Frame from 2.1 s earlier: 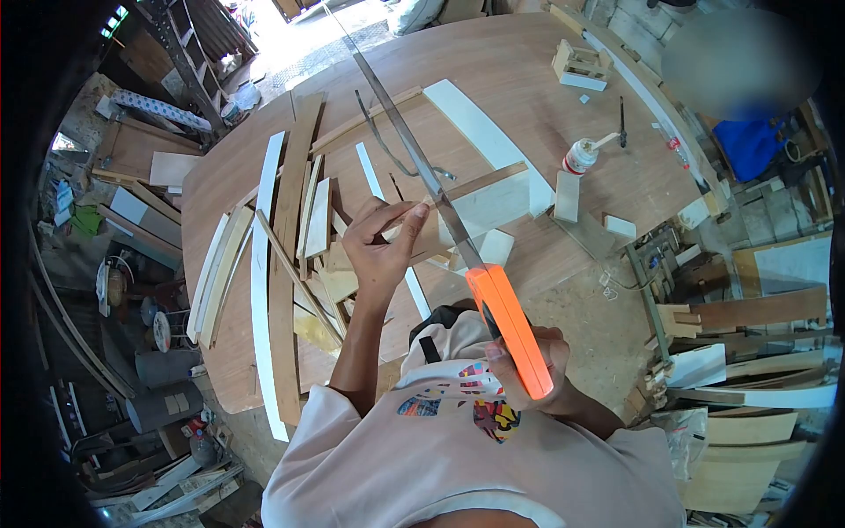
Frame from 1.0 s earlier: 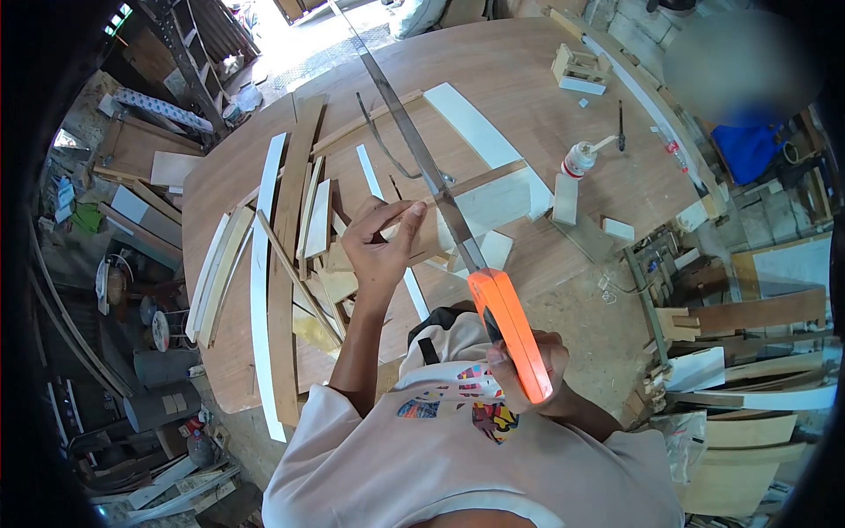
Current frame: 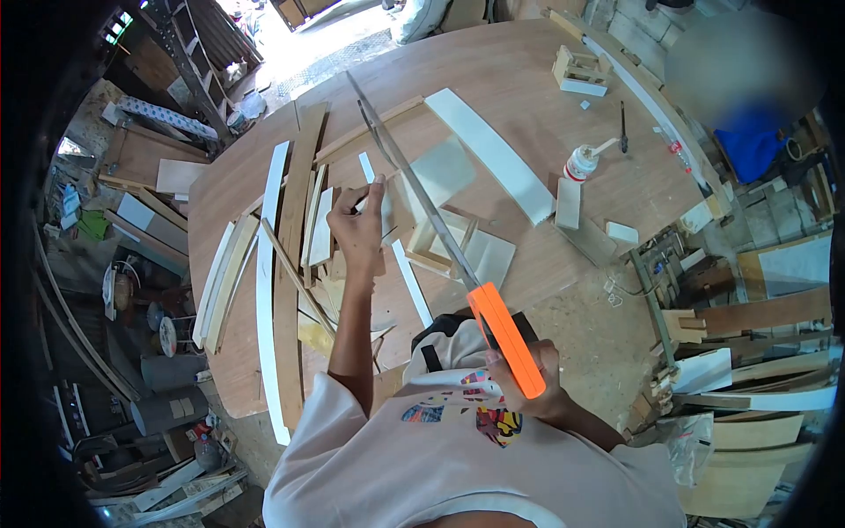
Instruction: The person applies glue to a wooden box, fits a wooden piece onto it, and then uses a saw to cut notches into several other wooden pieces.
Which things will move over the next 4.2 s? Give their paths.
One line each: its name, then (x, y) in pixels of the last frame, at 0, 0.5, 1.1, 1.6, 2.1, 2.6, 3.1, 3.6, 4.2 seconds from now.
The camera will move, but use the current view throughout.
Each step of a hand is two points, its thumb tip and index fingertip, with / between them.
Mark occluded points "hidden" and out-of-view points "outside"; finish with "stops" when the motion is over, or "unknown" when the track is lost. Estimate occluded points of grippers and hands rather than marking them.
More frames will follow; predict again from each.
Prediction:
hand saw with orange handle: (458, 256) (453, 243) (453, 238) (447, 240) (438, 245) (430, 246) (430, 257) (676, 190) (650, 228)
notched plywood piece: (429, 183) (458, 205) (462, 205) (454, 203) (434, 187) (440, 198) (420, 185) (430, 208) (468, 256)
left hand: (379, 179)/(375, 184) (402, 202)/(397, 201) (404, 207)/(402, 200) (406, 203)/(397, 196) (378, 191)/(374, 191) (387, 199)/(382, 197) (367, 188)/(364, 188) (373, 209)/(379, 216) (424, 260)/(436, 273)
right hand: (486, 361)/(488, 355) (484, 357)/(497, 362) (484, 349)/(492, 350) (481, 349)/(489, 353) (477, 362)/(503, 348) (473, 361)/(491, 354) (474, 362)/(485, 368) (660, 285)/(648, 314) (640, 249)/(645, 251)

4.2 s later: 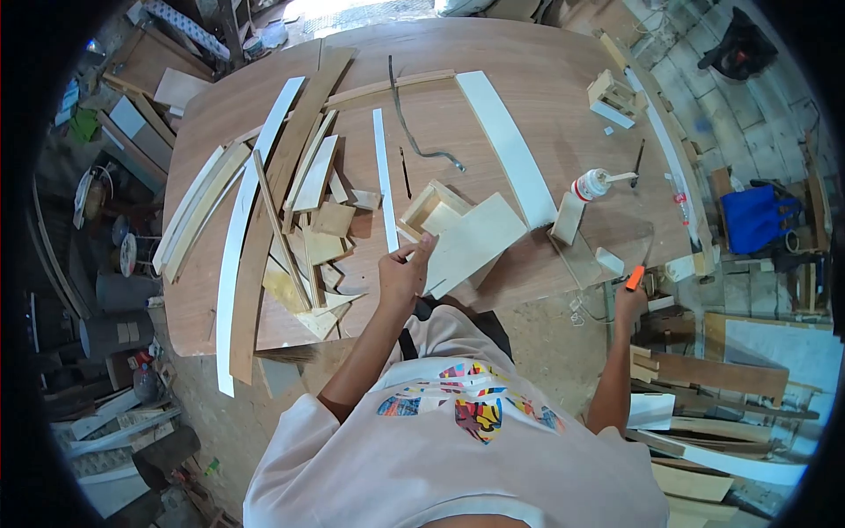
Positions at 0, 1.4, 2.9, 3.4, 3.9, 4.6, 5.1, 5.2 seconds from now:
hand saw with orange handle: (642, 267) (605, 255) stops
notched plywood piece: (473, 244) (475, 284) (465, 274) stops
left hand: (427, 237)/(434, 253) (486, 320)/(486, 309) (446, 297)/(450, 297) (444, 297)/(448, 301) stops
right hand: (626, 282)/(629, 285) (484, 293)/(486, 279) (480, 286)/(481, 268) (476, 287)/(478, 269) stops

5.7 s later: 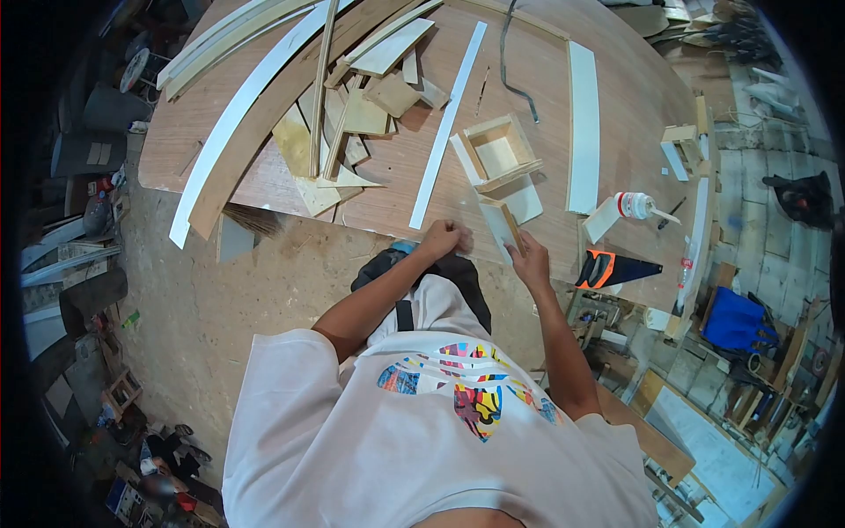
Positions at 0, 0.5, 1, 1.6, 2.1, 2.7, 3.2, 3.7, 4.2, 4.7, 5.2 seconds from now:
notched plywood piece: (502, 228) (509, 246) (506, 254) (504, 221) (497, 240) (504, 223) (532, 235) (516, 238) (536, 245) (545, 258) (531, 253)
left hand: (463, 234)/(468, 235) (477, 209)/(484, 212) (480, 215)/(479, 220) (447, 216)/(453, 220) (462, 216)/(461, 215) (465, 215)/(465, 221) (491, 261)/(489, 261) (467, 244)/(468, 249) (501, 244)/(506, 236) (525, 228)/(543, 210) (524, 225)/(525, 203)
right hand: (507, 245)/(513, 229) (517, 263)/(521, 243) (512, 269)/(516, 249) (511, 240)/(518, 224) (504, 247)/(507, 231) (514, 266)/(521, 252) (531, 240)/(530, 236) (520, 244)/(526, 240) (535, 255)/(534, 246) (575, 264)/(591, 246) (533, 251)/(542, 236)

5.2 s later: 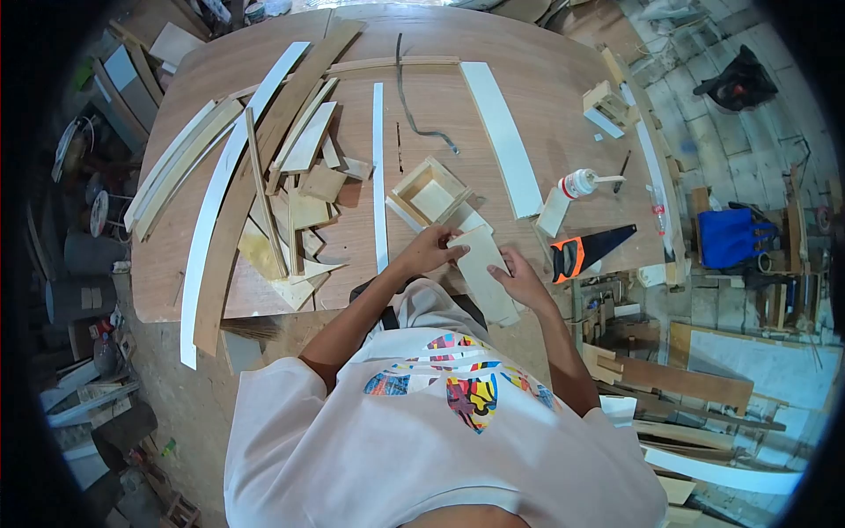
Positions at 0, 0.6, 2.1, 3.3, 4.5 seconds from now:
notched plywood piece: (485, 273) (468, 241) (456, 258) (453, 254) (451, 253)
left hand: (467, 252)/(463, 232) (451, 267)/(453, 267) (404, 277)/(411, 280) (387, 279)/(395, 283) (389, 281)/(398, 284)
right hand: (485, 271)/(491, 254) (493, 271)/(500, 235) (451, 266)/(455, 250) stops

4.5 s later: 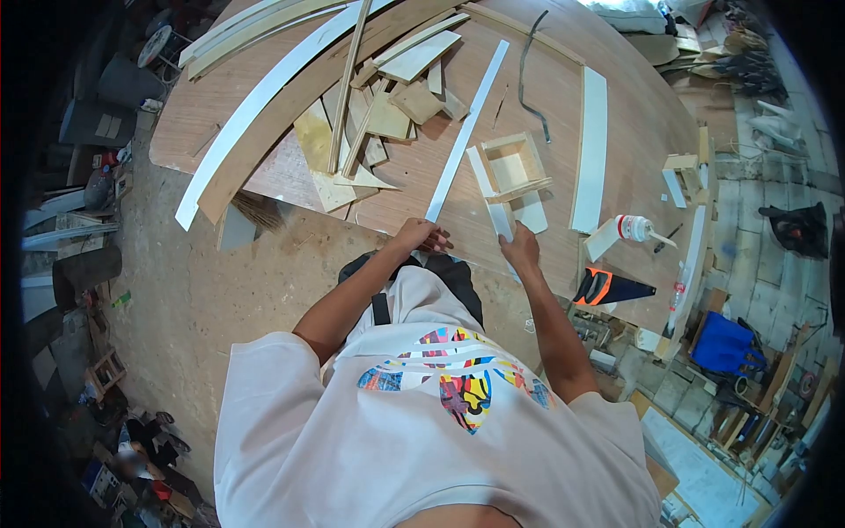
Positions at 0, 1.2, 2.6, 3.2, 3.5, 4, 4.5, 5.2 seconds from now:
notched plywood piece: (504, 228) (506, 234) (687, 377) (694, 330) (694, 328) (696, 334) (689, 279) (670, 223)
left hand: (437, 226)/(444, 233) (498, 264)/(506, 257) (676, 327)/(718, 355) (665, 264)/(708, 271) (671, 277)/(699, 266) (672, 268)/(696, 254) (624, 261)/(673, 275) (621, 213)/(626, 159)
right hand: (502, 236)/(513, 226) (503, 241)/(512, 229) (637, 397)/(654, 426) (690, 340)/(698, 384) (667, 357)/(680, 383) (701, 342)/(714, 335) (748, 332)/(722, 282) (704, 259)/(701, 233)

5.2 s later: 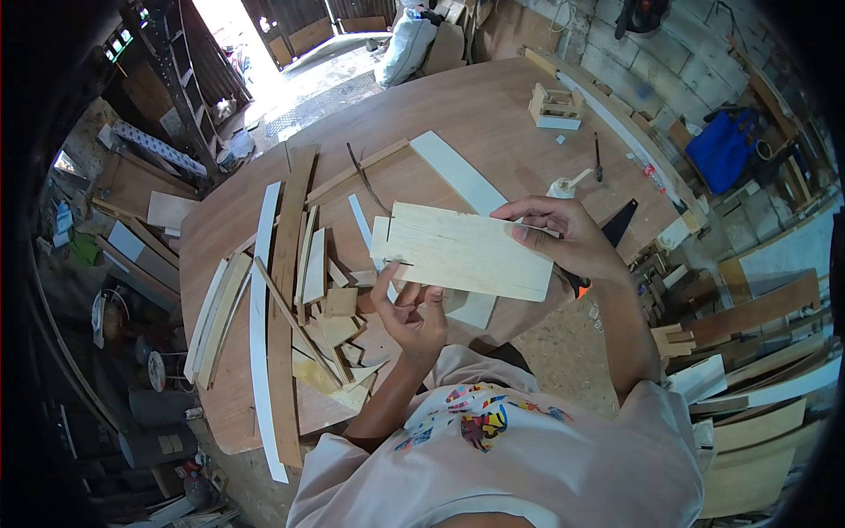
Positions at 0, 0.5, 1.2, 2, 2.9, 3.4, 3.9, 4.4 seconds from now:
hand saw with orange handle: (609, 235) (609, 235) (609, 235) (609, 235) (603, 244) (654, 260) (642, 367) (609, 359)
notched plywood piece: (463, 252) (480, 248) (492, 280) (494, 289) (546, 293) (563, 310) (553, 326) (553, 331)
left hand: (436, 288)/(393, 265) (445, 277)/(362, 252) (463, 312)/(462, 250) (464, 327)/(461, 264) (519, 312)/(531, 272) (545, 316)/(560, 293) (534, 328)/(556, 308) (552, 314)/(560, 302)
right hand: (513, 235)/(496, 218) (522, 226)/(508, 213) (516, 251)/(500, 240) (544, 226)/(527, 231) (567, 277)/(573, 265) (641, 289)/(643, 289) (612, 397)/(616, 396) (578, 374)/(578, 378)

